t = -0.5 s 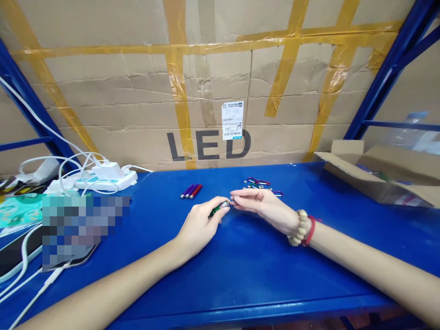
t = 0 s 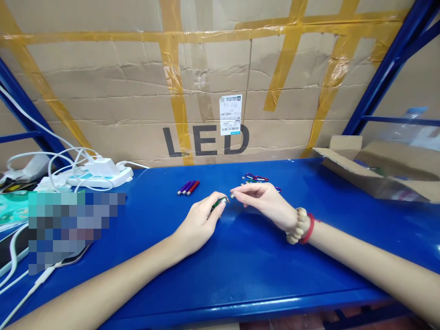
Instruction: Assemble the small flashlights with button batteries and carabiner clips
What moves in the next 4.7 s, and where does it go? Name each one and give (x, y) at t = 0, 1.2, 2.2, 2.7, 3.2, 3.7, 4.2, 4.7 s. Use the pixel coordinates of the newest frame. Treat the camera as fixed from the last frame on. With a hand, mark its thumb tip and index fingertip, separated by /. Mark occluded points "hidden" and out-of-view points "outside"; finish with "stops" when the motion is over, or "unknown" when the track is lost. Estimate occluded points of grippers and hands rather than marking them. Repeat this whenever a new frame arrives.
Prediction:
green flashlight tube: (217, 204) (227, 213) (218, 207) (224, 211) (224, 218) (223, 219) (221, 219) (221, 215)
small silver end cap: (232, 195) hidden (230, 205) (235, 212) (235, 219) (235, 221) (233, 219) hidden
left hand: (225, 202)/(228, 207) (228, 214)/(241, 208) (228, 207)/(232, 208) (228, 212)/(236, 213) (229, 219)/(225, 223) (231, 220)/(228, 225) (228, 219)/(225, 224) (228, 216)/(230, 220)
right hand: (233, 195)/(228, 193) (231, 217)/(244, 217) (234, 208)/(232, 206) (236, 212)/(235, 213) (234, 220)/(237, 220) (240, 219)/(241, 222) (234, 218)/(239, 230) (228, 213)/(240, 230)

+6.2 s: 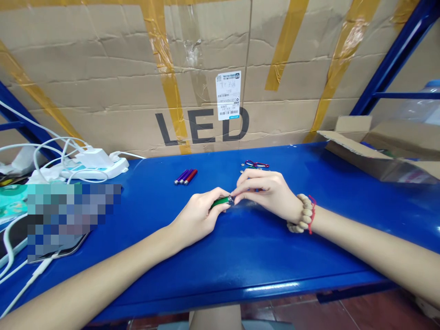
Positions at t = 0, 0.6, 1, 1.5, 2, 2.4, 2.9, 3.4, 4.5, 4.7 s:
green flashlight tube: (221, 202) (221, 205) (221, 205) (220, 206) (219, 201) (220, 202) (222, 201) (224, 211) stops
small silver end cap: (232, 200) (233, 203) (232, 204) (232, 205) (231, 199) (231, 201) (232, 200) (233, 210) (233, 209) hidden
left hand: (227, 203)/(233, 203) (228, 205)/(228, 208) (227, 207)/(224, 210) (227, 207)/(226, 211) (226, 202)/(230, 197) (226, 204)/(229, 199) (228, 203)/(231, 205) (230, 214)/(233, 218) (229, 212)/(229, 220) (230, 211)/(234, 218)
right hand: (234, 197)/(232, 197) (237, 199)/(232, 200) (231, 205)/(234, 203) (228, 204)/(233, 205) (229, 200)/(232, 203) (229, 202)/(232, 203) (230, 203)/(234, 202) (228, 211)/(235, 211) (236, 206)/(239, 216) (225, 206)/(242, 224)

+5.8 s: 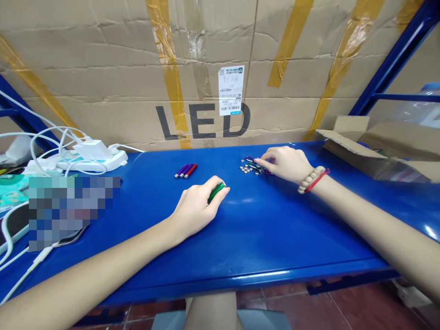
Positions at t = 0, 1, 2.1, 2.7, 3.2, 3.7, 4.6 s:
green flashlight tube: (216, 192) (218, 194) (220, 197) (217, 198) (220, 199) (227, 206) (225, 197)
silver button battery: hidden (255, 165) (231, 182) (228, 186) (233, 192) (237, 205) hidden
left hand: (227, 189)/(223, 193) (229, 191)/(226, 194) (230, 194)/(227, 197) (227, 192)/(223, 202) (231, 199)/(232, 202) (231, 208)/(234, 211) (230, 200)/(237, 197)
right hand: (257, 158)/(261, 165) (255, 165)/(261, 166) (228, 184)/(225, 182) (228, 184)/(225, 183) (231, 193)/(228, 190) (231, 207)/(236, 210) (227, 191)/(238, 210)

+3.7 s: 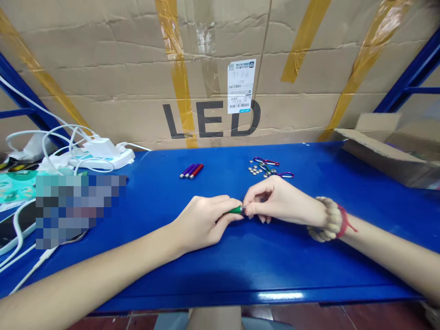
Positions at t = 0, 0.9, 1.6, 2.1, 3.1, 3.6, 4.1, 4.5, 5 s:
green flashlight tube: (234, 211) (234, 201) (234, 209) (233, 207) (231, 204) (211, 182) (215, 190) (208, 184) (188, 188)
left hand: (239, 213)/(242, 217) (237, 204)/(245, 202) (236, 211)/(236, 213) (236, 211)/(238, 214) (236, 207)/(234, 208) (222, 178)/(220, 178) (214, 189)/(223, 185) (192, 186)/(208, 175) (199, 169)/(194, 170)
right hand: (239, 213)/(243, 215) (235, 195)/(246, 216) (239, 213)/(245, 213) (235, 210)/(245, 219) (232, 203)/(238, 205) (272, 160)/(277, 162) (270, 157)/(270, 156) (267, 162)/(264, 162) (265, 163)/(262, 165)

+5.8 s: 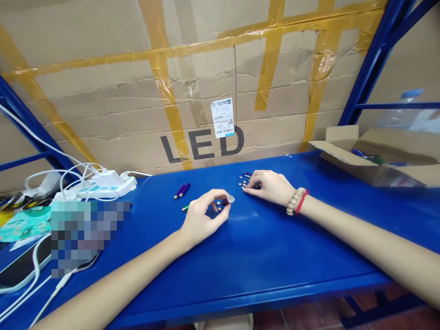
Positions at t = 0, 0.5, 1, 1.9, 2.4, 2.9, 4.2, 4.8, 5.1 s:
silver button battery: hidden (245, 193) (236, 190) hidden hidden hidden hidden hidden hidden
silver button battery: hidden hidden hidden hidden hidden (244, 195) (227, 196) hidden hidden
right hand: (246, 188)/(248, 190) (246, 194)/(247, 193) (237, 192)/(238, 192) (242, 191)/(238, 186) (244, 192)/(243, 192) (243, 196)/(246, 194) (228, 201)/(227, 199) (242, 189)/(238, 182) (240, 192)/(240, 191)

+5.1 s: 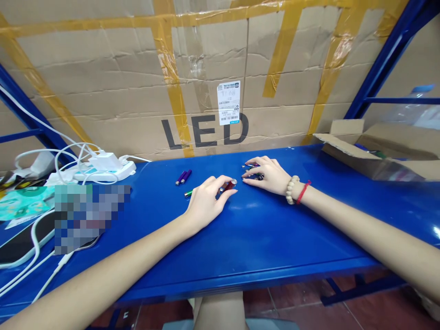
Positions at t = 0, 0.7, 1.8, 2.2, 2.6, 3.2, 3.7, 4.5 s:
small metal end cap: hidden hidden hidden hidden hidden (254, 171) (240, 173) (244, 189)
left hand: (233, 190)/(233, 184) (234, 189)/(232, 185) (234, 187)/(230, 185) (233, 186)/(230, 185) (234, 188)/(232, 185) (233, 186)/(230, 184) (228, 183)/(233, 180) (234, 192)/(241, 190)
right hand: (244, 180)/(243, 179) (239, 182)/(241, 183) (256, 180)/(260, 177) (254, 174)/(252, 170) (255, 170)/(252, 169) (254, 171)/(255, 170) (240, 175)/(236, 171) (241, 191)/(246, 195)

